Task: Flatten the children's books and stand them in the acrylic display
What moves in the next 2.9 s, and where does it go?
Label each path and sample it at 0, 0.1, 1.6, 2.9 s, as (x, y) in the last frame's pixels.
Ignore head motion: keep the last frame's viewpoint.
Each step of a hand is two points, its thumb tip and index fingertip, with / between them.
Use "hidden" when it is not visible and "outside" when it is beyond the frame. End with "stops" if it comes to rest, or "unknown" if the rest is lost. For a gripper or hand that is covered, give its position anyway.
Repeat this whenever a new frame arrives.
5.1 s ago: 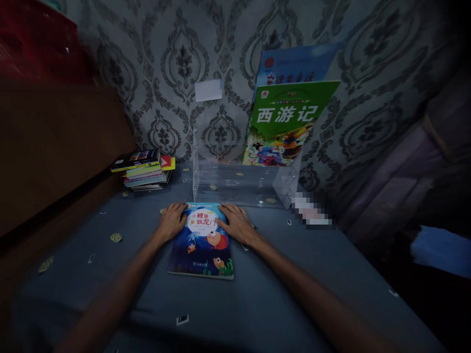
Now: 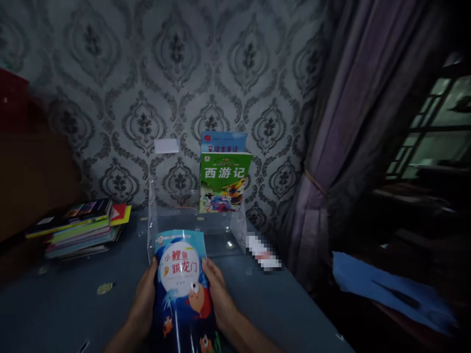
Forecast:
blue children's book with carp cover: (183, 297) (184, 295) (206, 270) (221, 286)
right hand: (201, 259)/(196, 260) (204, 260)/(197, 260) (229, 264)/(224, 266) (249, 282)/(229, 277)

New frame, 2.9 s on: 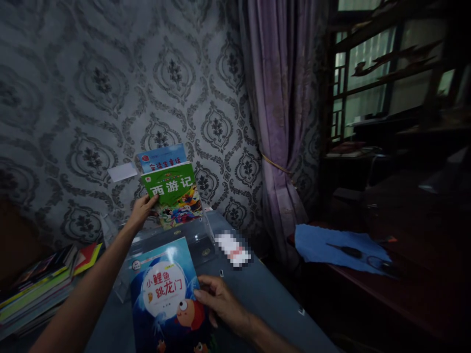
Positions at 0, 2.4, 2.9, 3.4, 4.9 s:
blue children's book with carp cover: (169, 306) (166, 184) (171, 188) (173, 195) (174, 197)
left hand: (162, 195)/(161, 196) (150, 194)/(146, 183) unknown
right hand: (193, 292)/(184, 292) (182, 184)/(184, 184) (186, 187)/(189, 188) (191, 193)/(191, 194) (194, 190)/(194, 183)

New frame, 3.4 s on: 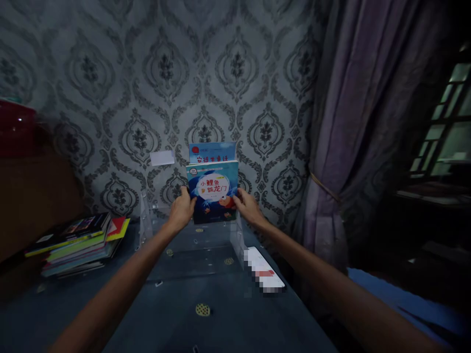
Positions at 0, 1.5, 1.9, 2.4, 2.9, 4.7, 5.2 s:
right hand: (232, 196)/(231, 196) (236, 194)/(235, 186) (236, 193)/(233, 185) (234, 192)/(230, 191) (234, 193)/(233, 186) (241, 208)/(232, 199) (242, 214)/(234, 205)

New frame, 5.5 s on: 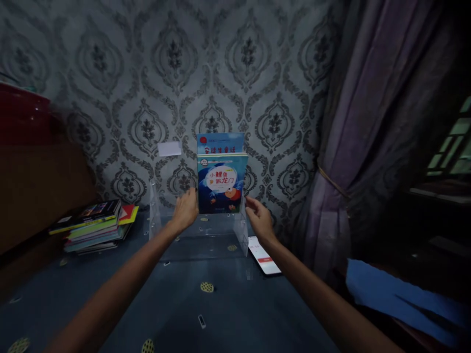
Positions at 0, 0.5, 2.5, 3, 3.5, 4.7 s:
dark military sports book: (90, 213) (90, 213) (89, 213) (88, 217) (89, 264) (109, 342)
left hand: (194, 200)/(198, 194) (196, 199)/(199, 192) (107, 223)/(104, 212) (93, 228)/(102, 220) (78, 291)/(99, 270) (97, 347)/(108, 313)

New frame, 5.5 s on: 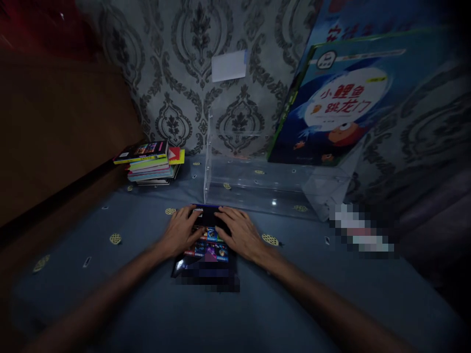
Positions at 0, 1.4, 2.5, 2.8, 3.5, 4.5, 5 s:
dark military sports book: (205, 245) (205, 242) (206, 249) (206, 256) (211, 249) (214, 255) (216, 248)
left hand: (202, 227)/(202, 213) (201, 224)/(200, 210) (193, 279)/(197, 257) (179, 290)/(195, 276) (189, 188)/(189, 200) (198, 215)/(198, 215) (235, 278)/(240, 265)
right hand: (217, 226)/(213, 214) (225, 288)/(221, 260) (229, 295)/(222, 262) (238, 265)/(224, 251) (235, 273)/(245, 282) (231, 228)/(225, 218) (232, 229)/(225, 219)

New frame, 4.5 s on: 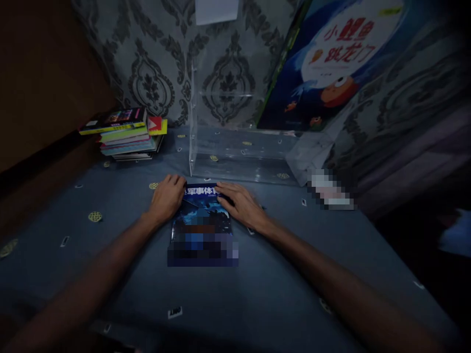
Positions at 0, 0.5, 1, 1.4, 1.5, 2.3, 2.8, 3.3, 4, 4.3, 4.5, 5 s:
dark military sports book: (202, 222) (204, 215) (206, 222) (200, 221) (199, 221) (206, 220) (189, 220) (192, 219) (191, 227) (201, 231) (207, 231) (215, 228)
left hand: (185, 186)/(186, 186) (222, 239)/(227, 228) (206, 221)/(213, 215) (182, 195)/(182, 184) (181, 189)/(179, 184) (194, 176)/(197, 186) (218, 226)/(213, 211) (215, 223)/(209, 225) (175, 206)/(178, 198) (192, 207)/(194, 200) (195, 202)/(194, 195) (190, 202)/(191, 191)
right hand: (219, 196)/(212, 187) (219, 197)/(213, 188) (222, 216)/(214, 201) (218, 239)/(211, 219) (218, 239)/(212, 215) (237, 221)/(225, 203) (243, 208)/(235, 200) (247, 208)/(236, 195) (234, 219)/(224, 212) (235, 216)/(228, 206) (235, 211)/(241, 190) (240, 210)/(235, 211)

